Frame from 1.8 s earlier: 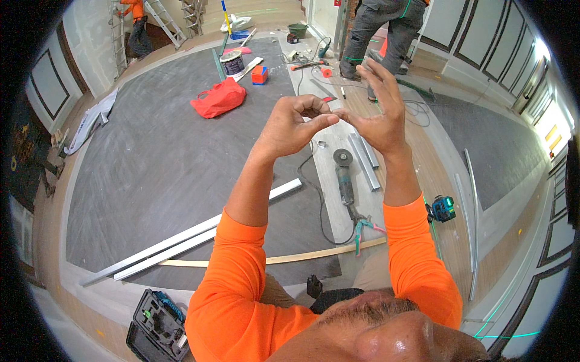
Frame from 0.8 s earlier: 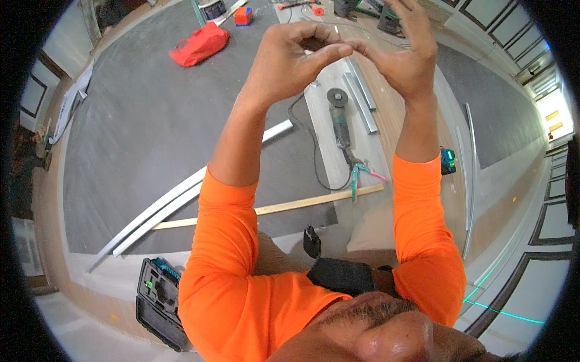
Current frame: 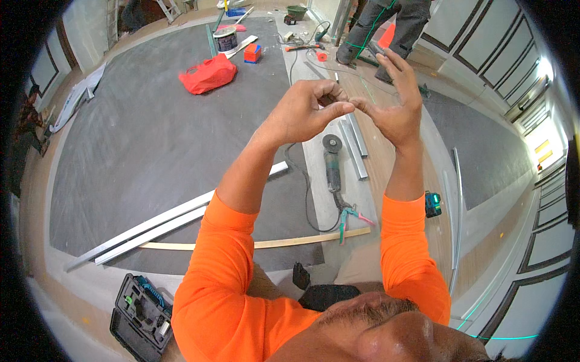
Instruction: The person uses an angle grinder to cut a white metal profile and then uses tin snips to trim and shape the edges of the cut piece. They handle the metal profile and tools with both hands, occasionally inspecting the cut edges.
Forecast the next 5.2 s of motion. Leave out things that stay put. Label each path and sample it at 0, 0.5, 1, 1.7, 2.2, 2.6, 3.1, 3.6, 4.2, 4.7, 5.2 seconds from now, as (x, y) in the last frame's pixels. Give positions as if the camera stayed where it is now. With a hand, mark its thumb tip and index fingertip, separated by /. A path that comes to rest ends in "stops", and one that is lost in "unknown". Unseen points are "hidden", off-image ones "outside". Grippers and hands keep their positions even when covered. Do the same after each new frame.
left hand: (351, 110)/(340, 107) (350, 107)/(341, 104) (353, 112)/(343, 109) (354, 108)/(344, 105) (352, 109)/(342, 107) (353, 111)/(343, 111) (356, 111)/(345, 111) (358, 110)/(347, 113) (354, 109)/(348, 108) (354, 111)/(348, 110) (336, 93)/(338, 95)
right hand: (354, 100)/(379, 57) (352, 99)/(376, 58) (357, 105)/(374, 73) (357, 104)/(372, 73) (356, 104)/(370, 76) (356, 106)/(370, 77) (358, 106)/(373, 75) (361, 106)/(376, 75) (361, 102)/(376, 72) (362, 105)/(371, 74) (367, 94)/(374, 71)

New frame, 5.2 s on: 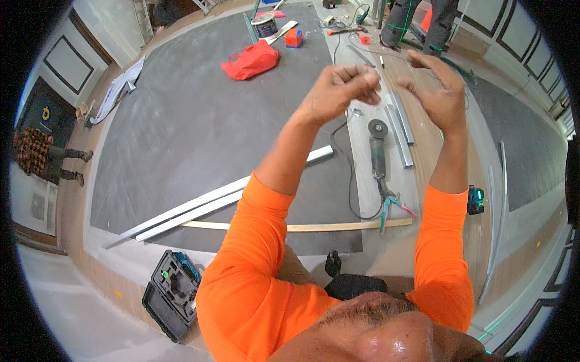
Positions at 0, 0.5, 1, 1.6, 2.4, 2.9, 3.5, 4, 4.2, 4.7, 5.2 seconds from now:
long silver metal profile: (400, 135) (400, 135) (400, 135) (400, 135) (400, 135) (400, 135) (400, 135) (400, 135) (400, 135) (407, 132) (366, 114)
short metal profile offcut: (285, 146) (285, 146) (287, 145) (289, 140) (255, 140) stops
left hand: (372, 77)/(375, 79) (279, 125)/(277, 130) (281, 157)/(269, 152) (285, 147)/(284, 146) (270, 149)/(264, 153) (302, 143)/(297, 135) (308, 156)/(301, 146) (291, 153)/(284, 148) (286, 146)/(279, 144) (327, 145)/(321, 145) (364, 113)/(356, 106)
right hand: (405, 78)/(411, 54) (394, 110)/(390, 103) (373, 211)/(364, 197) (377, 219)/(371, 200) (353, 225)/(347, 207) (355, 231)/(349, 213) (395, 180)/(394, 176) (412, 187)/(418, 182) (410, 169)/(422, 166) (405, 160)/(410, 163) (392, 169)/(392, 156)

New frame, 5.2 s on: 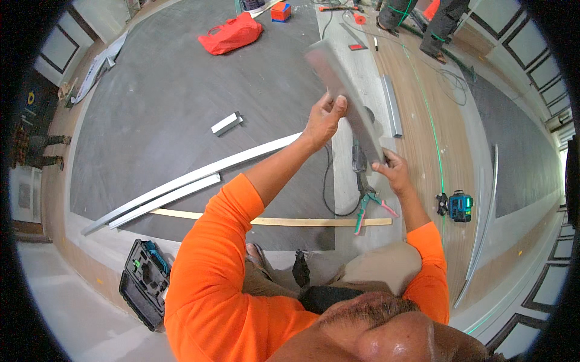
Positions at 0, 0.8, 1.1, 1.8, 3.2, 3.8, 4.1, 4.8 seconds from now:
long silver metal profile: (349, 101) (295, 107) (279, 96) (270, 82) (257, 69) (261, 67) stops
teal and pink tin snips: (369, 199) (369, 199) (369, 199) (380, 201) (324, 180) (332, 176) stops
left hand: (346, 100)/(339, 90) (283, 79)/(292, 87) (246, 75)/(260, 79) (240, 60)/(255, 62) (193, 40)/(232, 29) (210, 35)/(237, 34) (211, 34)/(236, 34) (225, 27)/(231, 25)
right hand: (375, 166)/(376, 150) (384, 173)/(398, 168) (351, 215)/(380, 191) (379, 210)/(383, 206) (331, 220)/(340, 175) (332, 214)/(343, 172) (334, 210)/(343, 171) (334, 209)/(343, 199)

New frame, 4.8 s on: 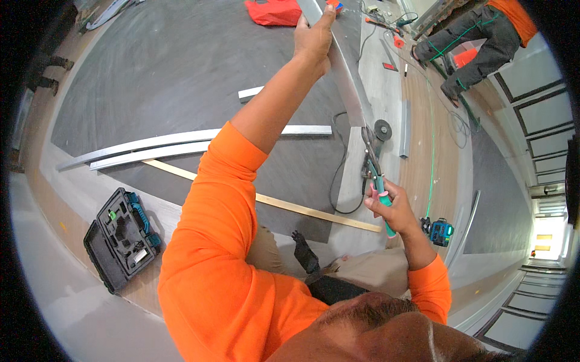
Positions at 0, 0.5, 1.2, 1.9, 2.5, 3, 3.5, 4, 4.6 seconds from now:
long silver metal profile: (337, 56) (325, 52) (319, 48) (324, 48) (333, 51) (334, 51) (329, 44) (324, 43) (316, 44)
left hand: (333, 6)/(329, 6) (296, 12)/(316, 22) (284, 7)/(316, 15) (304, 3)/(321, 9) (318, 3)/(332, 1) (318, 2)/outside outside/(330, 0) outside/(321, 0) outside/(306, 4)
right hand: (367, 202)/(373, 196) (366, 207)/(371, 195) (362, 213)/(367, 180) (362, 208)/(368, 178) (362, 208)/(366, 181) (362, 207)/(368, 177) (362, 208)/(369, 176) (362, 207)/(367, 176) (366, 205)/(373, 190)

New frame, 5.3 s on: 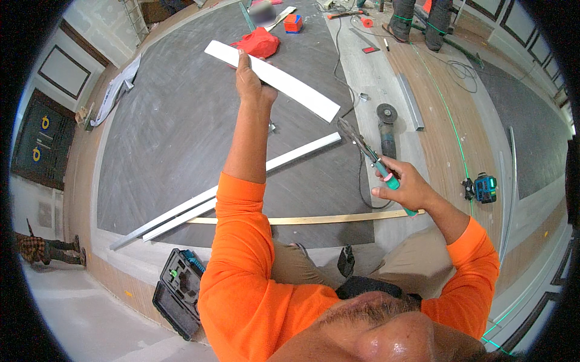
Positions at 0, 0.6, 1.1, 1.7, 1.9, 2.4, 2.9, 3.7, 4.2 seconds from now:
long silver metal profile: (275, 78) (282, 73) (285, 71) (291, 69) (297, 69) (331, 58) (265, 74) (275, 79) (282, 76)
left hand: (238, 51)/(254, 54) (249, 42)/(259, 47) (258, 39)/(259, 42) (271, 35)/(264, 32) (294, 37)/(278, 31) (356, 69)/(325, 38) (215, 58)/(240, 53) (221, 58)/(251, 47) (228, 52)/(261, 42)
right hand: (375, 195)/(375, 161) (374, 195)/(377, 160) (375, 194)/(377, 168) (375, 193)/(376, 172) (373, 195)/(377, 169) (374, 192)/(378, 188) (382, 190)/(377, 183) (376, 202)/(375, 190) (375, 200)/(372, 184)

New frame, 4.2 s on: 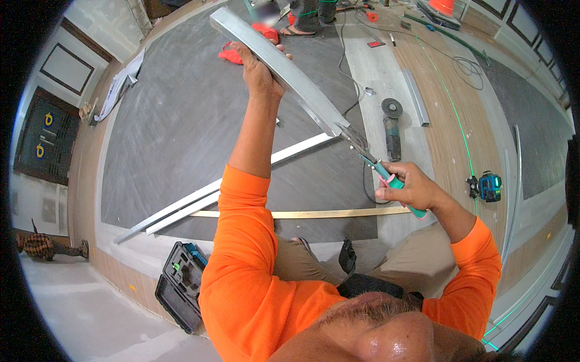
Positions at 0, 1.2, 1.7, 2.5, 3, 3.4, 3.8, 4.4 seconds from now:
long silver metal profile: (285, 70) (269, 72) (331, 57) (387, 89) (339, 68) (280, 52) (290, 52) (296, 51)
teal and pink tin snips: (373, 163) (376, 163) (396, 136) (424, 120) (417, 119) (378, 147) stops
left hand: (229, 46)/(262, 36) (263, 37)/(263, 41) (336, 82)/(328, 53) (387, 115)/(397, 76) (350, 63)/(348, 70) (274, 41)/(281, 41) (290, 41)/(296, 46) (292, 38)/(297, 43)
right hand: (377, 196)/(375, 180) (380, 187)/(383, 186) (396, 148)/(386, 147) (411, 148)/(401, 135) (403, 148)/(402, 124) (380, 183)/(386, 171) stops

